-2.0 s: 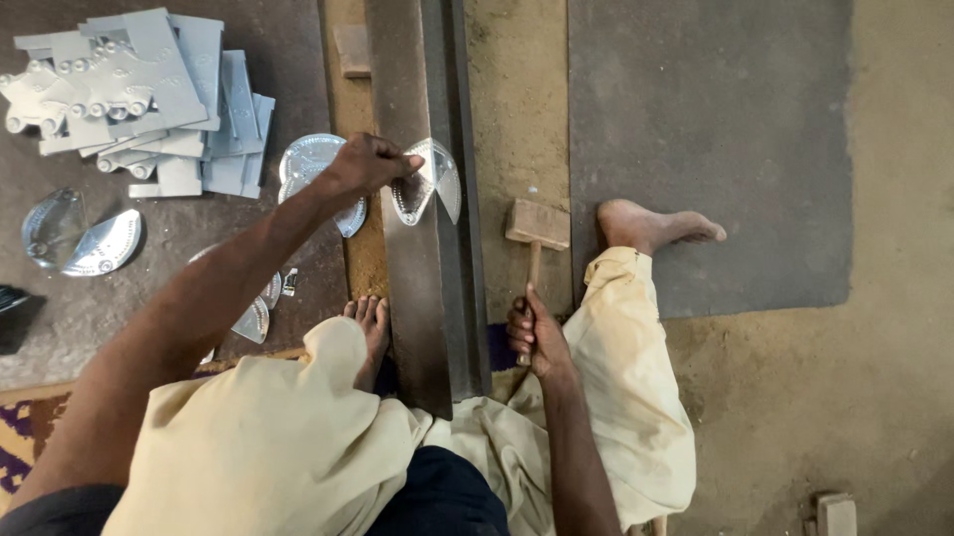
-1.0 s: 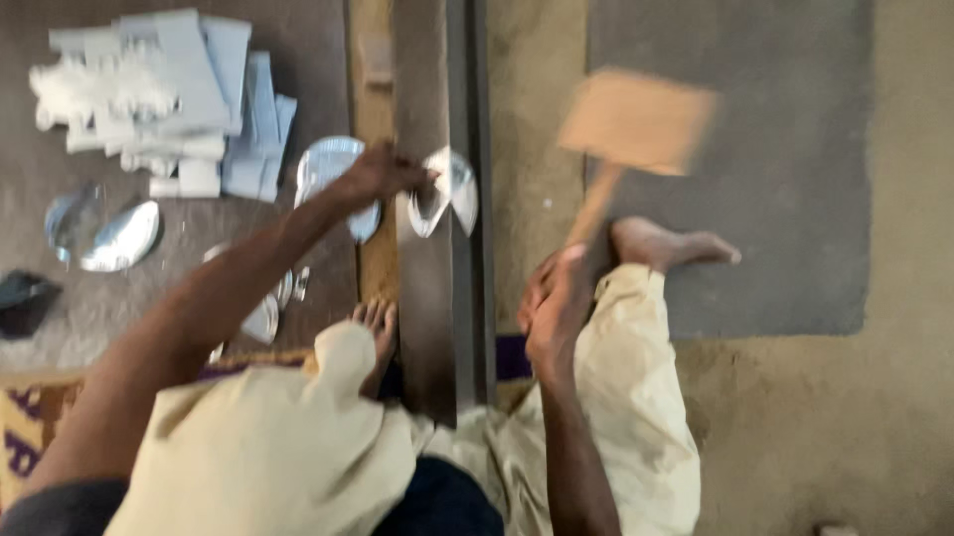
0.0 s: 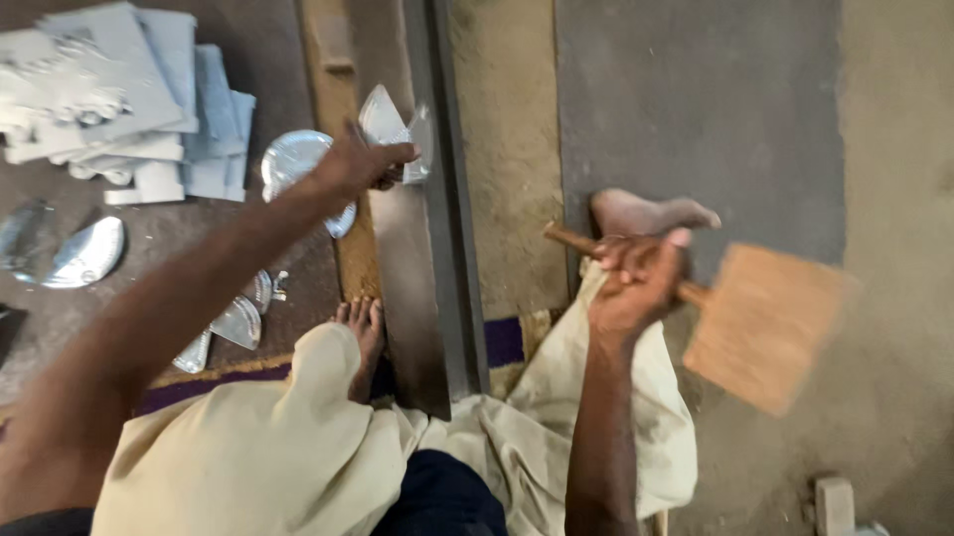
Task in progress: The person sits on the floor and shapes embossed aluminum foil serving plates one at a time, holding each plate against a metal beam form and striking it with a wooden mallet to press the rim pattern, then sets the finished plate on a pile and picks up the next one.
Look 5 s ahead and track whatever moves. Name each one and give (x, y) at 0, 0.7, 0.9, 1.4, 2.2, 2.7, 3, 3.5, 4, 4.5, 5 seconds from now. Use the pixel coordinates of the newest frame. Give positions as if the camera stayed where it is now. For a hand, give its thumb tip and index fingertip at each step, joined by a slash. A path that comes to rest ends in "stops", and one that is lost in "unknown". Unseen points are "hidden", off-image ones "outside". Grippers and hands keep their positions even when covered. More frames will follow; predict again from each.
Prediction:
wooden mallet: (757, 325) (868, 147) (467, 155) (500, 144) (526, 222) stops
notched round embossed metal plates: (394, 137) (417, 148) (408, 144) (404, 146) (35, 241) stops
notched round embossed metal plates: (231, 320) (231, 320) (231, 320) (231, 320) (231, 320) (181, 327) (199, 287) (419, 256) (397, 260) (376, 261) (400, 263)
left hand: (424, 155)/(406, 161) (412, 154)/(400, 176) (411, 151)/(397, 169) (408, 152)/(399, 162) (141, 264)/(88, 237) (211, 332)/(155, 315) (218, 315)/(201, 303) (402, 285)/(408, 225) (398, 311)/(412, 227) (368, 279)/(382, 240) (272, 215)/(260, 215)
right hand: (667, 250)/(633, 278) (666, 291)/(610, 278) (519, 249)/(497, 284) (496, 254)/(487, 290) (505, 303)/(507, 324) (516, 301)/(529, 306) (446, 288)/(460, 262) (385, 304)/(432, 200) (386, 328)/(428, 192) (385, 320)/(424, 195) (381, 314)/(442, 202)

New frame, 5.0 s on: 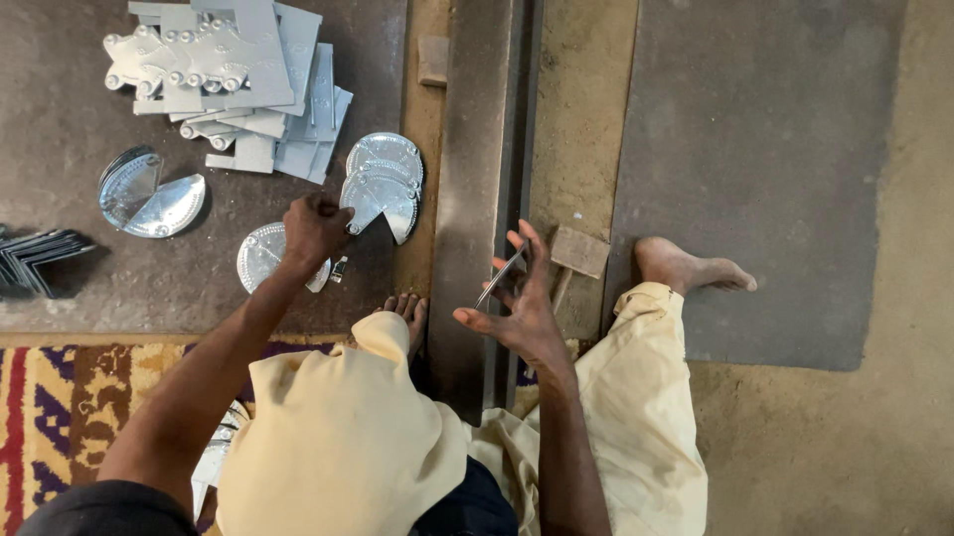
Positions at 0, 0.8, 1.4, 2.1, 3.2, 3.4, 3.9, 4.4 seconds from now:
wooden mallet: (578, 256) (577, 257) (586, 251) (543, 186) (602, 145) (625, 127) (710, 139) (557, 176)
notched round embossed metal plates: (502, 274) (508, 175) (507, 180) (497, 176) (502, 179) (502, 177) (503, 193) (500, 197)
left hand: (351, 207)/(338, 205) (484, 162)/(478, 154) (477, 168)/(474, 184) (474, 167)/(471, 178) (477, 170)/(474, 179) (478, 169)/(476, 174) (475, 190)/(473, 201) (473, 192)/(471, 200)
right hand: (460, 318)/(526, 225) (549, 301)/(572, 307) (569, 317)/(555, 340) (539, 294)/(533, 313) (568, 270)/(554, 285) (578, 275)/(560, 293) (594, 287)/(573, 297) (566, 303)/(558, 318)

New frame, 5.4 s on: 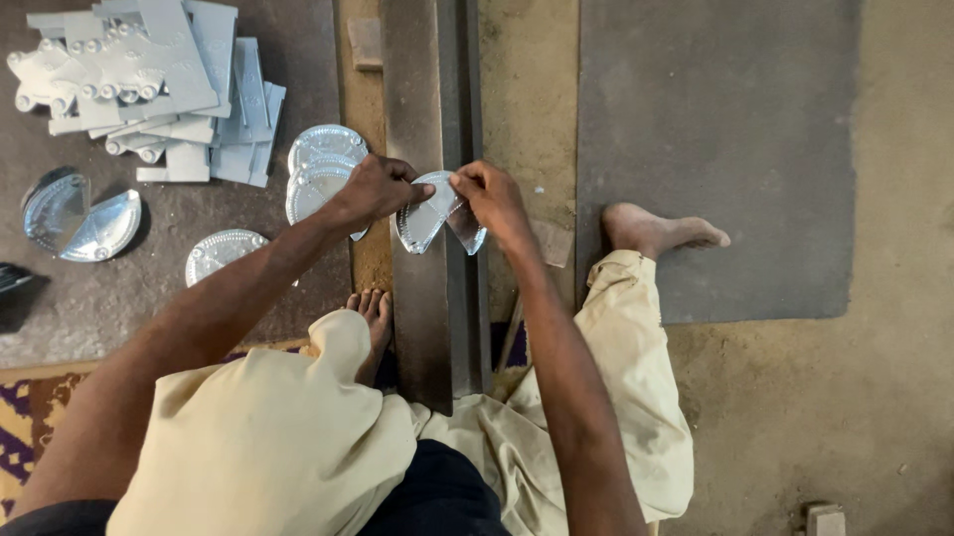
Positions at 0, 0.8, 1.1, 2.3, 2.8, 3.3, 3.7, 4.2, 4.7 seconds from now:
wooden mallet: (549, 247) (549, 247) (538, 248) (551, 151) (556, 165) (560, 211) (551, 198) (557, 130) (548, 193)
notched round embossed metal plates: (441, 210) (441, 210) (438, 187) (437, 186) (440, 186) (461, 174) (437, 155) (439, 153) (425, 154)
left hand: (431, 192)/(418, 191) (431, 194)/(421, 200) (429, 172)/(419, 178) (429, 173)/(418, 176) (429, 177)/(424, 149) (448, 202)/(444, 173) (432, 165)/(421, 180) (437, 169)/(419, 187) (434, 167)/(431, 170)
right hand: (457, 174)/(461, 177) (500, 216)/(507, 217) (509, 301)/(529, 309) (531, 263)/(519, 295) (524, 267)/(512, 301) (553, 307)/(538, 341) (545, 299)/(515, 325) (538, 265)/(519, 295) (526, 286)/(513, 318)

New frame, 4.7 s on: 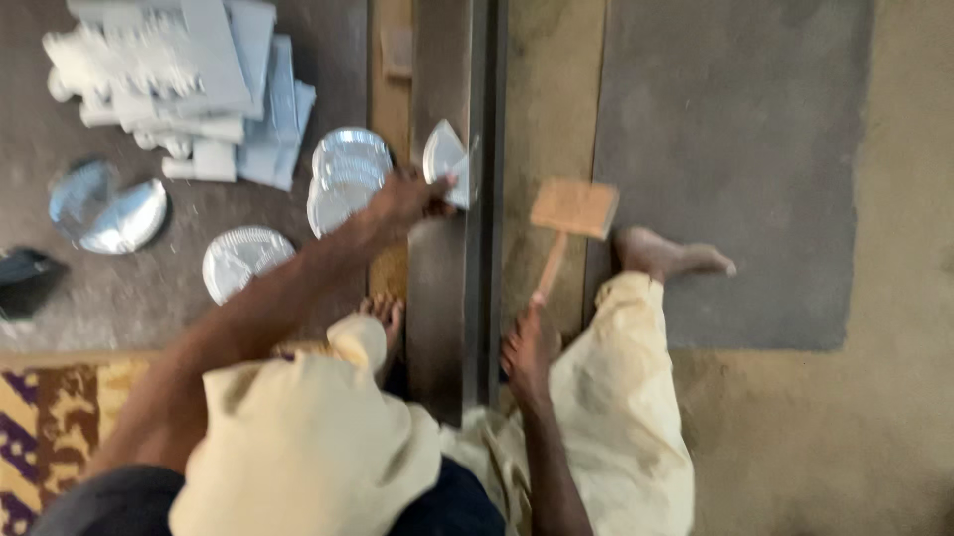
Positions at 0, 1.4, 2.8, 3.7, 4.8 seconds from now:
wooden mallet: (572, 214) (533, 255) (533, 255) (533, 255) (555, 255)
notched round embossed metal plates: (450, 167) (102, 206) stops
notched round embossed metal plates: (244, 261) (249, 264) (389, 262) (421, 284) (467, 168)
left hand: (456, 179)/(452, 181) (254, 274)/(203, 244) (392, 313)/(408, 233) (317, 229)/(292, 223) (445, 160)/(444, 175)
right hand: (539, 303)/(524, 334) (540, 319)/(552, 325) (384, 332)/(425, 207) (396, 334)/(463, 235) (516, 331)/(539, 332)

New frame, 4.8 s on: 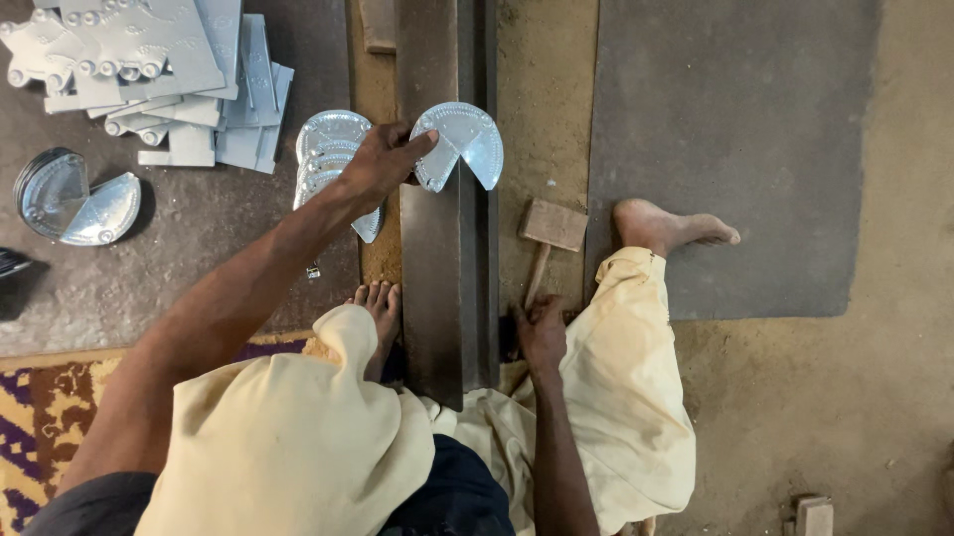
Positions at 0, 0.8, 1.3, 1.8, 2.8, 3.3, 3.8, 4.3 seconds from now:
wooden mallet: (553, 229) (571, 159) (540, 145) (754, 57) (791, 138) (556, 206) (568, 227) (568, 227)
notched round embossed metal plates: (458, 141) (459, 143) (454, 144) (457, 143) (454, 166) (456, 174) (454, 201) (454, 204)
left hand: (435, 134)/(435, 150) (432, 134)/(426, 158) (430, 134)/(422, 154) (431, 139)/(424, 160) (433, 160)/(433, 174) (433, 156)/(427, 164) (436, 184)/(427, 183) (444, 183)/(428, 181)
right hand: (516, 308)/(539, 309) (543, 278)/(529, 302) (523, 264)/(511, 292) (613, 266)/(574, 272) (579, 261)/(559, 271) (549, 292)/(534, 325) (506, 193)/(511, 186) (470, 172)/(471, 181)

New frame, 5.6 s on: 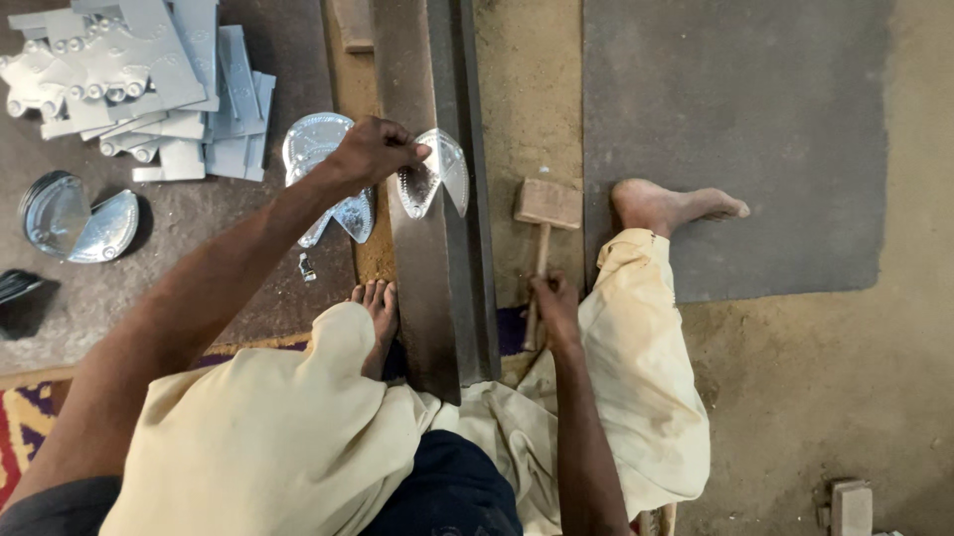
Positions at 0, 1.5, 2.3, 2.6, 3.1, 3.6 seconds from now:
wooden mallet: (549, 210) (539, 210) (508, 153) (867, 296) (746, 127) (540, 209)
notched round embossed metal plates: (434, 170) (450, 179) (433, 119) (435, 122) (439, 120) (426, 136)
left hand: (427, 155)/(413, 163) (445, 191)/(485, 174) (426, 124)/(414, 148) (431, 128)/(411, 152) (431, 128)/(412, 155) (406, 148)/(408, 138)
right hand: (533, 275)/(534, 281) (522, 304)/(519, 335) (492, 239)/(495, 266) (703, 300)/(644, 263) (561, 228)/(539, 245) (529, 278)/(528, 307)

